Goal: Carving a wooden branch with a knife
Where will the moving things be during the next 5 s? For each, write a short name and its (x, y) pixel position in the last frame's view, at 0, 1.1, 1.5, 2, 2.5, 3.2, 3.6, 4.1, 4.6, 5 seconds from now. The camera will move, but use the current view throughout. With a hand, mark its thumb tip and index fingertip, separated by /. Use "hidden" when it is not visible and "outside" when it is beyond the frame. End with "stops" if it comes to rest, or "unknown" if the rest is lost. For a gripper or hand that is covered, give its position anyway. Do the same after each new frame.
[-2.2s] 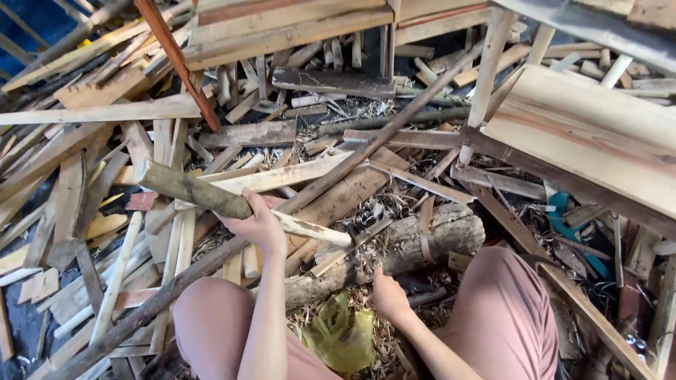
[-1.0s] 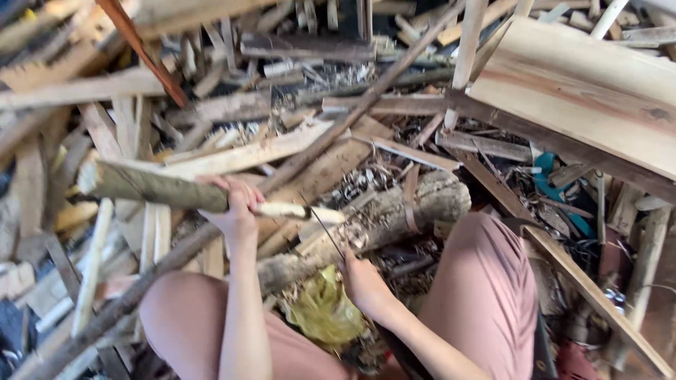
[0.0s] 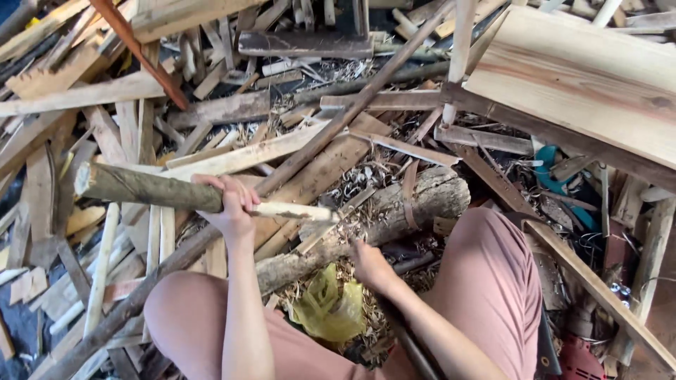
partly peeled wooden branch: (206, 197) (213, 189) (215, 193) (204, 181) (213, 178) (206, 165) (193, 180) (195, 185) (191, 195) (189, 197)
long-handled curved knife: (370, 270) (363, 273) (380, 269) (378, 267) (376, 269) (358, 282) (351, 281) (361, 278) (366, 282) (368, 276)
left hand: (234, 183)/(221, 186) (238, 179)/(220, 177) (225, 176)/(211, 181) (222, 165)/(171, 169) (232, 165)/(200, 163) (223, 155)/(181, 163) (208, 165)/(166, 180) (203, 166)/(160, 183) (200, 169)/(155, 189) (203, 182)/(156, 189)
right hand: (353, 257)/(354, 255) (348, 265)/(349, 257) (365, 254)/(367, 257) (365, 252)/(364, 259) (363, 249)/(363, 254) (345, 272)/(342, 254) (341, 264)/(337, 260) (341, 267)/(339, 262) (351, 273)/(351, 253) (355, 264)/(354, 253)

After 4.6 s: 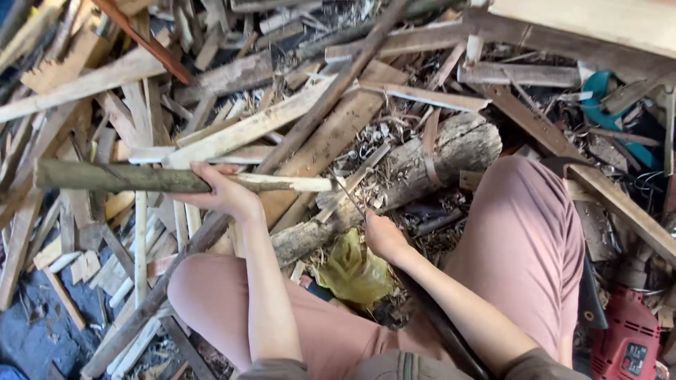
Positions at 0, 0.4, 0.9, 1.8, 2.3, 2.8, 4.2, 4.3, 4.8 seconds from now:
partly peeled wooden branch: (186, 180) (183, 183) (187, 191) (184, 192) (191, 184) (184, 182) (205, 183) (200, 180) (195, 180)
long-handled curved knife: (382, 243) (385, 237) (375, 243) (380, 233) (391, 236) (398, 234) (393, 235) (372, 243) (376, 241)
left hand: (187, 153)/(150, 179) (193, 166)/(149, 180) (182, 169)/(151, 198) (183, 173)/(148, 194) (196, 156)/(152, 180) (192, 158)/(150, 182) (218, 163)/(201, 158) (222, 160)/(208, 157) (222, 158)/(213, 159)
right hand: (366, 236)/(365, 216) (370, 226)/(368, 214) (363, 228)/(361, 225) (371, 219)/(370, 216) (371, 218)/(376, 220) (380, 219)/(386, 222) (374, 223)/(378, 224) (350, 229)/(354, 229) (353, 230)/(356, 229)

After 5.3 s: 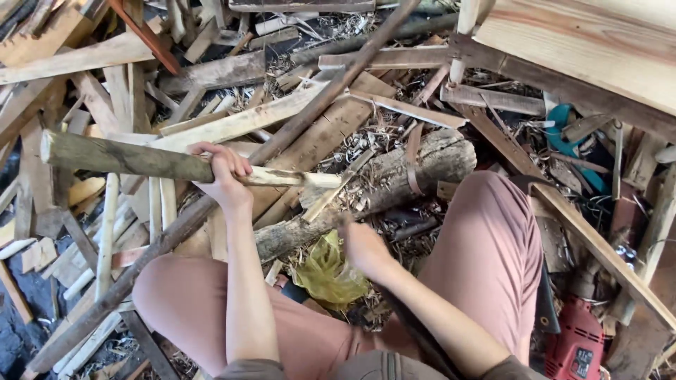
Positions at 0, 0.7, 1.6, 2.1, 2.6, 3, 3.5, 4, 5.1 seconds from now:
partly peeled wooden branch: (192, 167) (216, 165) (204, 165) (180, 190) (211, 177) (208, 174) (212, 177) (204, 186) (207, 187)
long-handled curved knife: (363, 253) (383, 247) (372, 249) (390, 241) (380, 249) (370, 250) (384, 241) (406, 233) (406, 227)
left hand: (226, 152)/(214, 153) (237, 152)/(230, 153) (218, 150)/(232, 166) (176, 172)/(202, 185) (228, 158)/(236, 168) (228, 160)/(227, 168) (235, 166)/(229, 170) (220, 173)/(237, 183) (227, 174)/(232, 177)
right hand: (349, 246)/(349, 233) (374, 237)/(377, 237) (352, 237)/(356, 241) (373, 221)/(379, 233) (357, 230)/(362, 236) (350, 230)/(354, 240) (373, 225)/(376, 217) (386, 212)/(393, 212) (386, 206)/(393, 210)

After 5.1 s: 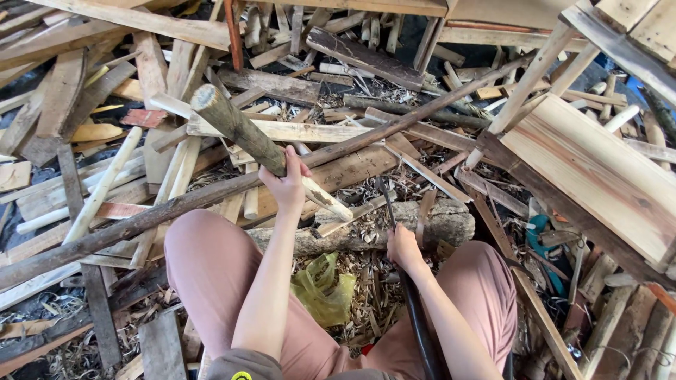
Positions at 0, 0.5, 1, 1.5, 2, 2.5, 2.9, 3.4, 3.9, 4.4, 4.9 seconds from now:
partly peeled wooden branch: (268, 154) (273, 159) (275, 164) (270, 165) (270, 139) (271, 140) (271, 140) (269, 145) (275, 143) (279, 133) (274, 142)
long-handled curved knife: (402, 255) (410, 254) (408, 258) (398, 259) (367, 257) (371, 258) (370, 259) (379, 261) (372, 262) (369, 250) (375, 259)
left hand: (291, 149)/(293, 153) (294, 153)/(299, 158) (295, 155)/(299, 161) (291, 155)/(300, 167) (294, 137)/(302, 149) (287, 129)/(296, 146) (287, 127)/(294, 150) (281, 131)/(288, 149) (295, 137)/(299, 156) (300, 127)/(301, 147) (294, 129)/(295, 149)
right hand: (390, 231)/(394, 237) (397, 231)/(400, 242) (396, 237)/(394, 247) (382, 236)/(382, 247) (354, 232)/(353, 234) (355, 234)/(357, 236) (359, 241)/(357, 228) (368, 246)/(370, 237) (360, 246)/(359, 237) (357, 238)/(357, 221) (365, 241)/(366, 230)

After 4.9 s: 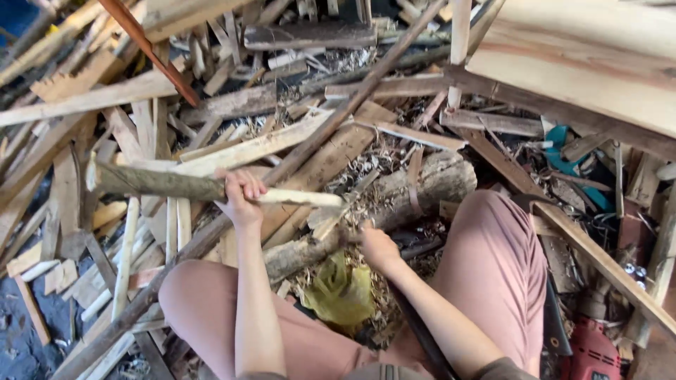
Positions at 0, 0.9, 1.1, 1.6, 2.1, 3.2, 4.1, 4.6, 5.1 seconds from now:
partly peeled wooden branch: (213, 189) (218, 196) (221, 191) (206, 207) (208, 266) (184, 219) (200, 215) (203, 211) (204, 209)
long-handled curved knife: (377, 253) (376, 256) (374, 261) (386, 252) (390, 251) (395, 254) (397, 258) stops
left hand: (228, 168)/(240, 186) (233, 175)/(241, 190) (237, 174)/(244, 187) (217, 191)/(225, 202) (98, 271)/(119, 270) (183, 199)/(200, 213) (197, 200)/(209, 208) (199, 198)/(204, 205) (203, 193)/(208, 204)
right hand: (361, 239)/(360, 226) (360, 240)/(362, 230) (356, 242)/(358, 236) (376, 239)/(378, 235) (371, 235)/(380, 235) (374, 239)/(377, 244) (377, 240)/(380, 247) (383, 242)/(385, 250) (382, 244)/(384, 249)

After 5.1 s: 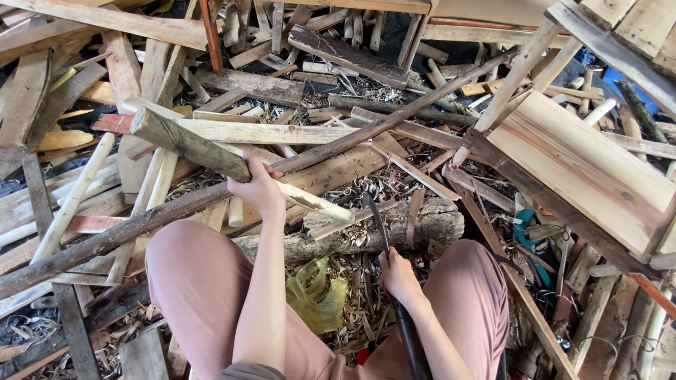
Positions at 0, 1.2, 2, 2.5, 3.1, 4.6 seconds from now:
partly peeled wooden branch: (239, 169) (231, 158) (241, 166) (239, 165) (233, 164) (222, 168)
long-handled curved knife: (395, 277) (351, 276) (352, 263) (356, 270) (351, 266) (363, 269)
left hand: (246, 152)/(243, 165) (245, 149)/(245, 159) (252, 158)/(269, 179) (250, 151)/(262, 169) (241, 148)/(257, 166) (232, 148)/(241, 161)
right hand: (383, 257)/(381, 263) (343, 254)/(341, 251) (342, 244)/(339, 249) (342, 258)/(339, 251) (338, 265)/(339, 259) (355, 255)/(354, 247)

